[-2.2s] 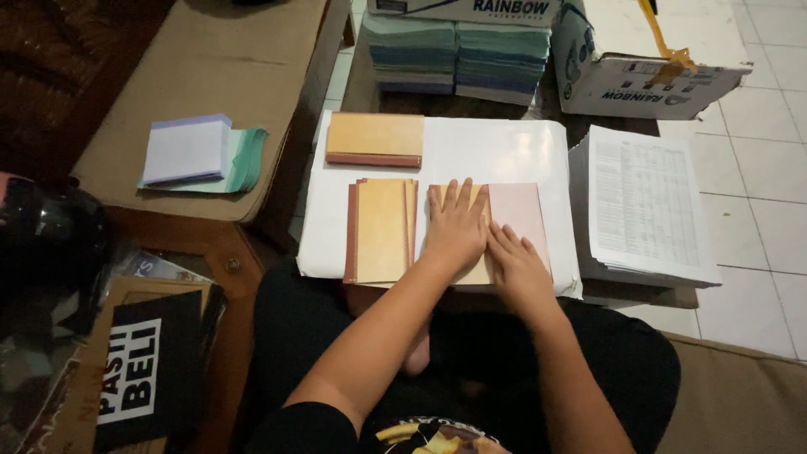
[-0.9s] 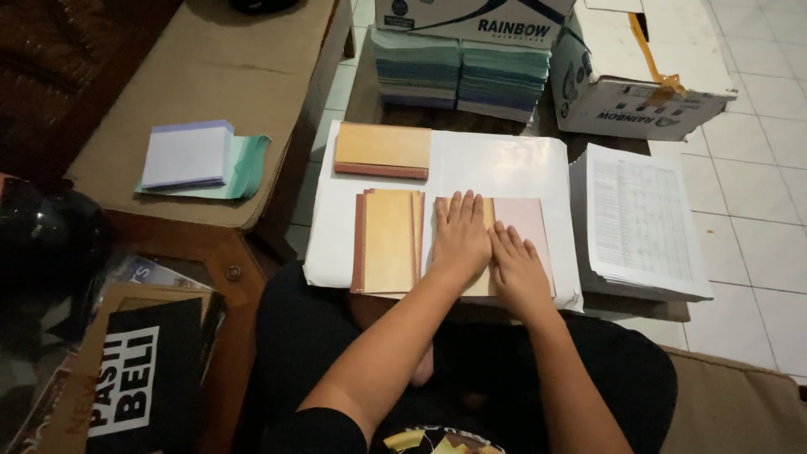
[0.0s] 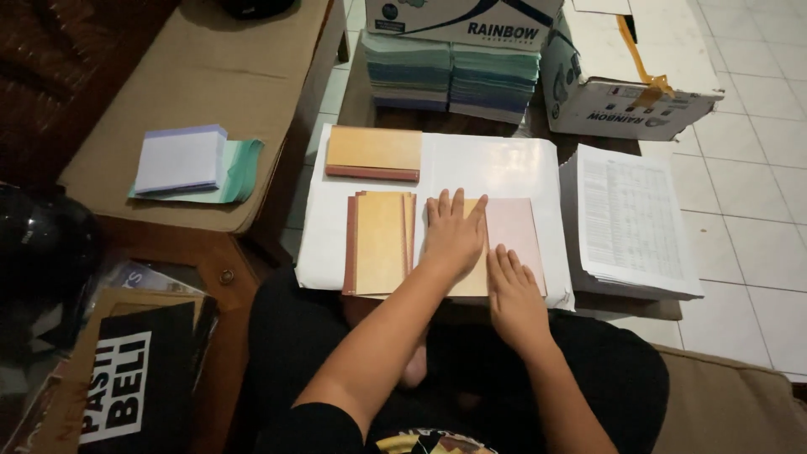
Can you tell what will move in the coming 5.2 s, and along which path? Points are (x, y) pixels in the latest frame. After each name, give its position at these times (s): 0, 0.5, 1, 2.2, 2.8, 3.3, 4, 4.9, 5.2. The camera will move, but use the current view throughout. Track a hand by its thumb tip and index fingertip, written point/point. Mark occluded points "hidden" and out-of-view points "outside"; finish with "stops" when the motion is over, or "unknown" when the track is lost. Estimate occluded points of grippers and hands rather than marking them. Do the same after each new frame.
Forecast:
yellow and pink paper sheet: (458, 247) (457, 246) (456, 248) (458, 244) (430, 233) (378, 241) stops
left hand: (482, 221)/(486, 202) (474, 220)/(477, 199) (473, 221)/(475, 197) (489, 259)/(500, 238) (451, 275)/(466, 252) (451, 292)/(447, 258) (495, 264)/(489, 229) (499, 242)/(492, 229) (497, 241)/(494, 231)
right hand: (496, 290)/(489, 254) (488, 254)/(484, 223) (487, 248)/(478, 214) (499, 260)/(497, 243) (503, 260)/(498, 243) (502, 265)/(498, 244) (503, 262)/(504, 243) (492, 268)/(498, 239) (492, 273)/(498, 238)

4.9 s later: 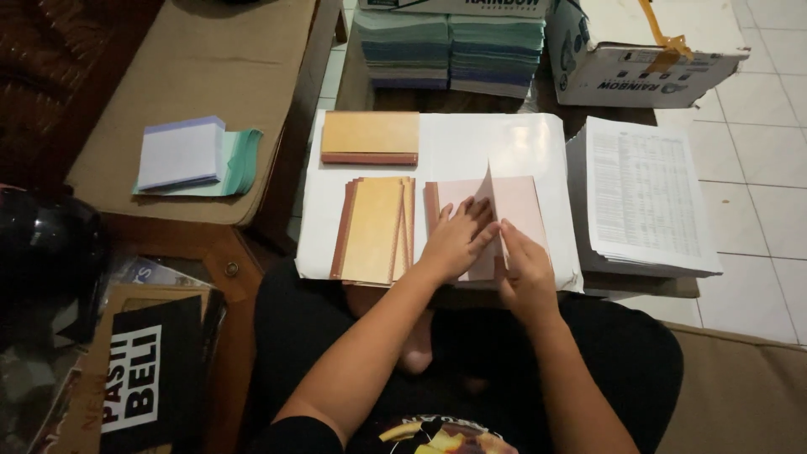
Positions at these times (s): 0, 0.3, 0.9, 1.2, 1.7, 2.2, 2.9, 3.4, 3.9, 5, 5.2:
yellow and pink paper sheet: (489, 227) (488, 227) (468, 229) (457, 232) stops
left hand: (501, 228)/(495, 213) (499, 226)/(497, 215) (456, 229)/(450, 174) (479, 228)/(479, 198) (479, 210)/(485, 180) (472, 205)/(475, 178) (469, 207)/(475, 178) (471, 207)/(475, 178) (476, 205)/(486, 177) (492, 261)/(491, 227) (488, 295)/(495, 238)
right hand: (495, 254)/(500, 224) (494, 259)/(499, 224) (486, 263)/(483, 228) (488, 256)/(483, 229) (498, 268)/(482, 233) (488, 233)/(483, 201) (488, 214)/(478, 182) (496, 256)/(485, 221) (489, 218)/(483, 188) (503, 251)/(488, 228) (502, 238)/(491, 219)

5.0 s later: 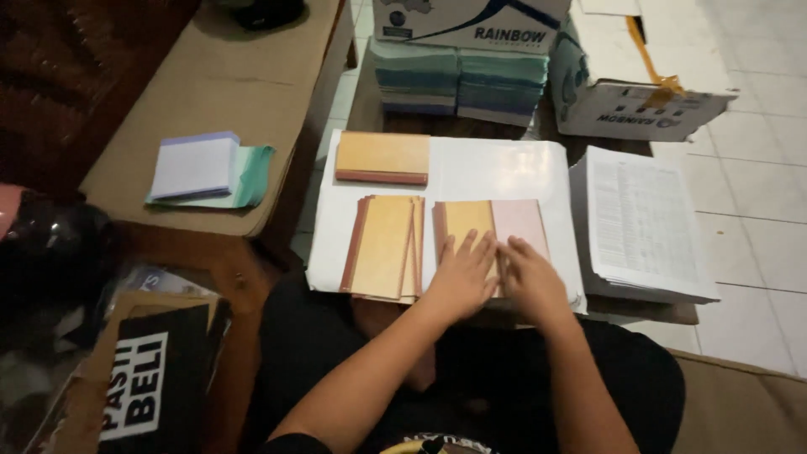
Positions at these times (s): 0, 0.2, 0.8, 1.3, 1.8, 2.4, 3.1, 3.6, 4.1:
yellow and pink paper sheet: (467, 246) (468, 248) (395, 237) (387, 244) stops
yellow and pink paper sheet: (520, 223) (520, 223) (520, 223) (520, 223) (520, 223) (505, 243) (500, 238) (490, 240) (498, 243)
yellow and pink paper sheet: hidden hidden hidden hidden hidden hidden (502, 236) (523, 238) (525, 223)
left hand: (498, 279)/(497, 246) (493, 312)/(500, 257) (398, 275)/(423, 245) (485, 268)/(488, 241) (501, 259)/(499, 232) (504, 257)/(495, 237) (493, 234)/(498, 231) (497, 242)/(491, 244) (472, 224)/(475, 220)
right hand: (508, 270)/(494, 248) (507, 258)/(497, 238) (502, 256)/(497, 234) (503, 258)/(500, 238) (520, 257)/(523, 241) (548, 251)/(544, 239) (515, 262)/(495, 254) (561, 248)/(545, 243) (505, 257)/(502, 243)

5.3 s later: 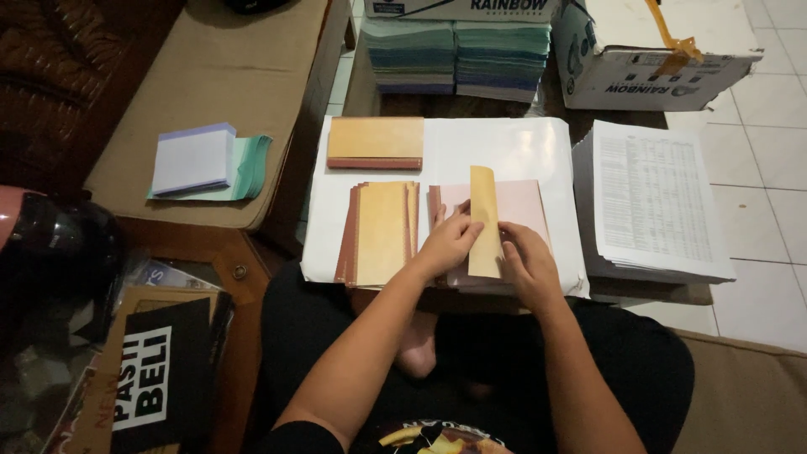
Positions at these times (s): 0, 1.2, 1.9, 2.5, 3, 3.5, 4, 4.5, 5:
yellow and pink paper sheet: (483, 224) (462, 234) stops
left hand: (485, 222)/(482, 238) (488, 226)/(494, 196) (483, 218)/(484, 188) (479, 218)/(479, 187) (479, 218)/(472, 186) (479, 217)/(475, 186) (484, 213)/(488, 185) stops
right hand: (508, 240)/(501, 223) (500, 256)/(487, 224) (495, 233)/(484, 195) (498, 231)/(484, 199) (500, 257)/(487, 222) (494, 223)/(479, 191) (503, 266)/(491, 231) (498, 251)/(490, 216) (501, 255)/(492, 223)

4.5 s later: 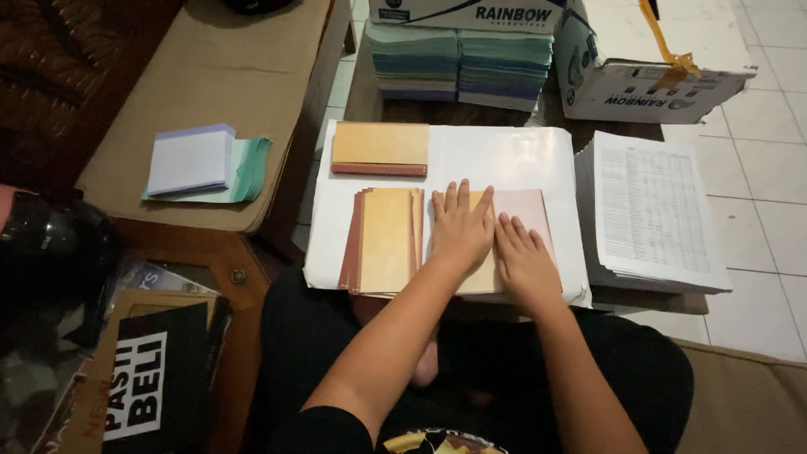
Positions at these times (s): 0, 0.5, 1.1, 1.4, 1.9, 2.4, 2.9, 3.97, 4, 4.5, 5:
yellow and pink paper sheet: (463, 242) (463, 242) (467, 247) (451, 242) (395, 239) stops
yellow and pink paper sheet: (523, 216) (523, 216) (523, 216) (523, 216) (523, 216) (523, 216) (523, 216) (505, 236) (506, 236) (493, 236) (475, 241)
left hand: (488, 216)/(491, 192) (491, 216)/(490, 192) (503, 320)/(504, 255) (468, 282)/(486, 257) (447, 296)/(438, 261) (504, 261)/(504, 228) (503, 255)/(499, 222) (499, 222)/(499, 218) (499, 221)/(499, 218) (488, 235)/(489, 240) (476, 216)/(456, 176)
right hand: (499, 258)/(492, 223) (503, 262)/(495, 231) (519, 236)/(506, 228) (514, 246)/(504, 234) (513, 246)/(505, 233) (513, 246)/(504, 234) (536, 254)/(551, 239) (512, 255)/(500, 241) (512, 255)/(500, 241) (564, 241)/(567, 217) (486, 264)/(484, 233)

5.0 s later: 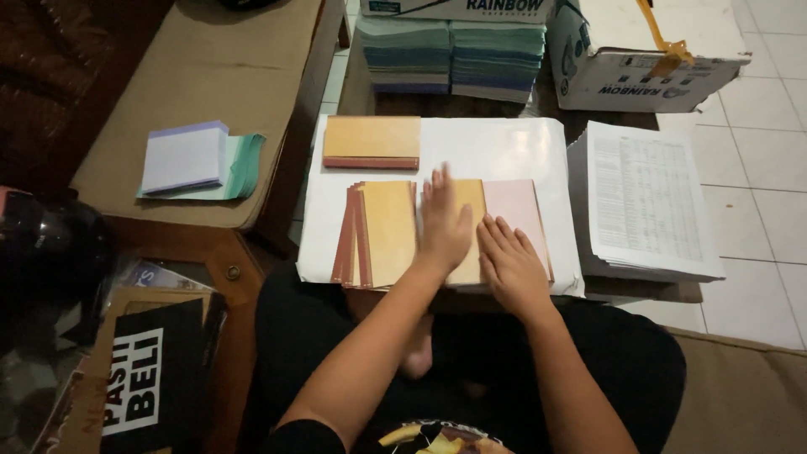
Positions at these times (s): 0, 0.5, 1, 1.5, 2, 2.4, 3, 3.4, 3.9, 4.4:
yellow and pink paper sheet: (460, 232) (456, 236) (457, 236) (456, 237) (459, 236) (459, 236) (462, 236) (460, 238) (416, 222) (386, 233)
left hand: (468, 208)/(448, 169) (474, 215)/(478, 185) (474, 211)/(477, 186) (474, 215)/(485, 188) (479, 206)/(482, 184) (491, 211)/(487, 187) (491, 193)/(486, 171) (493, 308)/(501, 250) (443, 265)/(453, 236) (467, 258)/(474, 228)
right hand: (480, 257)/(477, 226) (494, 275)/(485, 237) (486, 215)/(479, 185) (498, 267)/(488, 230) (490, 230)/(484, 197) (493, 230)/(495, 203) (496, 258)/(497, 226) (506, 242)/(505, 219) (498, 242)/(503, 218) (499, 243)/(505, 218)

